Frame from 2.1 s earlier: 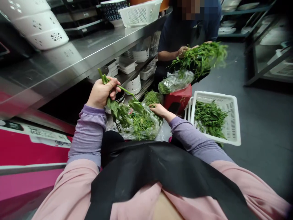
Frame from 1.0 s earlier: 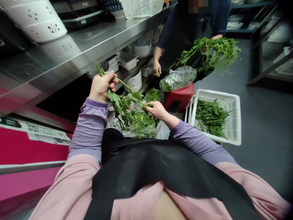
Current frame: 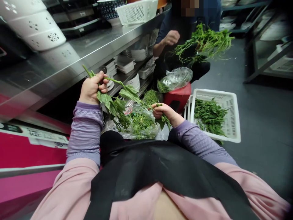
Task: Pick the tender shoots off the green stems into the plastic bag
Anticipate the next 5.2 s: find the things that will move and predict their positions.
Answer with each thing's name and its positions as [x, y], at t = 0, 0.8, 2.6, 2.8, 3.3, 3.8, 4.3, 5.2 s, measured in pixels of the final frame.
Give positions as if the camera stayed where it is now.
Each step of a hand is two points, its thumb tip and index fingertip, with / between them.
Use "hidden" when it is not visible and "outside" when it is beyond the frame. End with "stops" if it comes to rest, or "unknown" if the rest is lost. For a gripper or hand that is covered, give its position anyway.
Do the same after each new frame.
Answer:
bunch of leafy green stems: [110, 100] [106, 101] [124, 120] [129, 112] [136, 113] [138, 113] [134, 113] [128, 113]
handful of green shoots: [162, 115] [159, 120] hidden hidden hidden hidden hidden hidden
left hand: [107, 70]/[106, 77] [105, 74]/[105, 78] [133, 101]/[129, 102] [136, 93]/[134, 96] [139, 97]/[136, 102] [141, 103]/[137, 104] [141, 104]/[137, 105] [129, 98]/[126, 99]
right hand: [154, 110]/[151, 109] [149, 119]/[146, 116] unknown

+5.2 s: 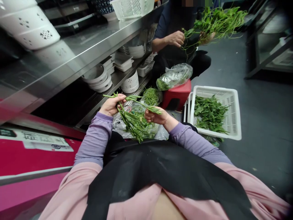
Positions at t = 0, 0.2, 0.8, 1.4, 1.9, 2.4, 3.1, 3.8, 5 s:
bunch of leafy green stems: [126, 113] [119, 107] [116, 108] [125, 114] [122, 112] [125, 114] [131, 118] [133, 119] [134, 120]
handful of green shoots: [155, 111] [151, 108] [148, 104] hidden hidden [153, 119] [155, 112] [152, 120] [158, 111]
left hand: [127, 98]/[123, 98] [120, 93]/[116, 94] [116, 93]/[112, 93] [132, 101]/[128, 102] [128, 98]/[124, 98] [130, 99]/[127, 100] [136, 103]/[133, 104] [144, 109]/[141, 108] [143, 105]/[142, 107]
right hand: [148, 110]/[148, 113] [150, 106]/[152, 107] [151, 105]/[146, 102] [151, 108]/[151, 111] [147, 106]/[145, 107] [145, 114]/[143, 115] [155, 107]/[154, 109] [146, 114]/[148, 117] [160, 105]/[162, 110]

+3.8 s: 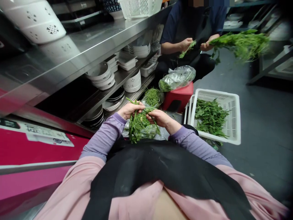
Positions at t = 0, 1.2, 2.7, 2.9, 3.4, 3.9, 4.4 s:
bunch of leafy green stems: [135, 117] [136, 119] [128, 113] [131, 113] [138, 111] [131, 105] [119, 102]
handful of green shoots: [154, 120] [160, 111] [147, 117] [142, 118] [157, 115] [156, 120] [151, 110]
left hand: [146, 108]/[143, 108] [146, 104]/[144, 107] [130, 92]/[128, 94] [127, 89]/[128, 92] [145, 99]/[144, 101] [138, 93]/[136, 96] [122, 80]/[120, 86]
right hand: [148, 113]/[150, 116] [162, 106]/[164, 111] [141, 115]/[142, 114] [134, 119]/[136, 118] [147, 105]/[149, 108] [147, 113]/[148, 115] [146, 108]/[146, 110]

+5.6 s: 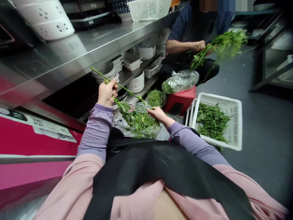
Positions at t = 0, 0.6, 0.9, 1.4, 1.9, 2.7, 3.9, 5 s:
bunch of leafy green stems: [119, 98] [130, 103] [132, 104] [136, 105] [138, 114] [135, 108] [127, 98] [126, 98]
handful of green shoots: [153, 112] [154, 117] [155, 117] [157, 116] [157, 122] [158, 122] [156, 120] [155, 117]
left hand: [118, 77]/[117, 83] [137, 91]/[135, 95] [143, 95]/[140, 99] [144, 93]/[141, 98] [147, 98]/[146, 103] [143, 91]/[142, 97] [126, 73]/[123, 81] [130, 72]/[123, 79]
right hand: [146, 111]/[148, 115] [147, 110]/[147, 114] [151, 110]/[147, 114] [153, 107]/[151, 110] [154, 108]/[158, 111] [150, 111]/[155, 114] [149, 116]/[150, 113] [145, 113]/[145, 113]

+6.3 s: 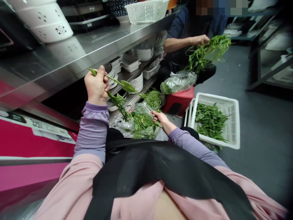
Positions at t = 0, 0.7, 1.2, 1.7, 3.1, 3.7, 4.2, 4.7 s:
bunch of leafy green stems: [115, 93] [131, 103] [139, 113] [140, 113] [140, 110] [142, 110] [142, 106] [129, 98]
handful of green shoots: [157, 120] [157, 117] [156, 114] hidden [161, 118] [159, 112] [154, 110] [160, 109]
left hand: [108, 63]/[106, 74] [132, 79]/[129, 87] [147, 96]/[144, 100] [147, 97]/[144, 102] [147, 98]/[141, 100] [151, 94]/[142, 97] [151, 94]/[144, 95] unknown
right hand: [149, 113]/[151, 114] [148, 111]/[147, 115] [152, 105]/[153, 107] unknown

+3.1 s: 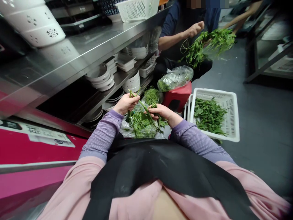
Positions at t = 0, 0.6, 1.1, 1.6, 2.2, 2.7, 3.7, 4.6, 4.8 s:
bunch of leafy green stems: [136, 110] [138, 109] [138, 106] [124, 98] [107, 89] [109, 89] [108, 86] [123, 97] [128, 99]
handful of green shoots: [158, 116] [156, 111] [151, 109] [158, 107] [151, 100] [141, 104] [144, 103] [153, 114] [155, 111]
left hand: [143, 97]/[136, 100] [145, 92]/[138, 97] [146, 92]/[139, 94] unknown
right hand: [148, 111]/[147, 113] [145, 108]/[145, 108] [141, 109]/[142, 110] [154, 106]/[154, 107] [142, 98]/[141, 99] [131, 109]/[132, 106] [137, 104]/[141, 104] [144, 106]/[148, 108] [152, 99]/[155, 102]

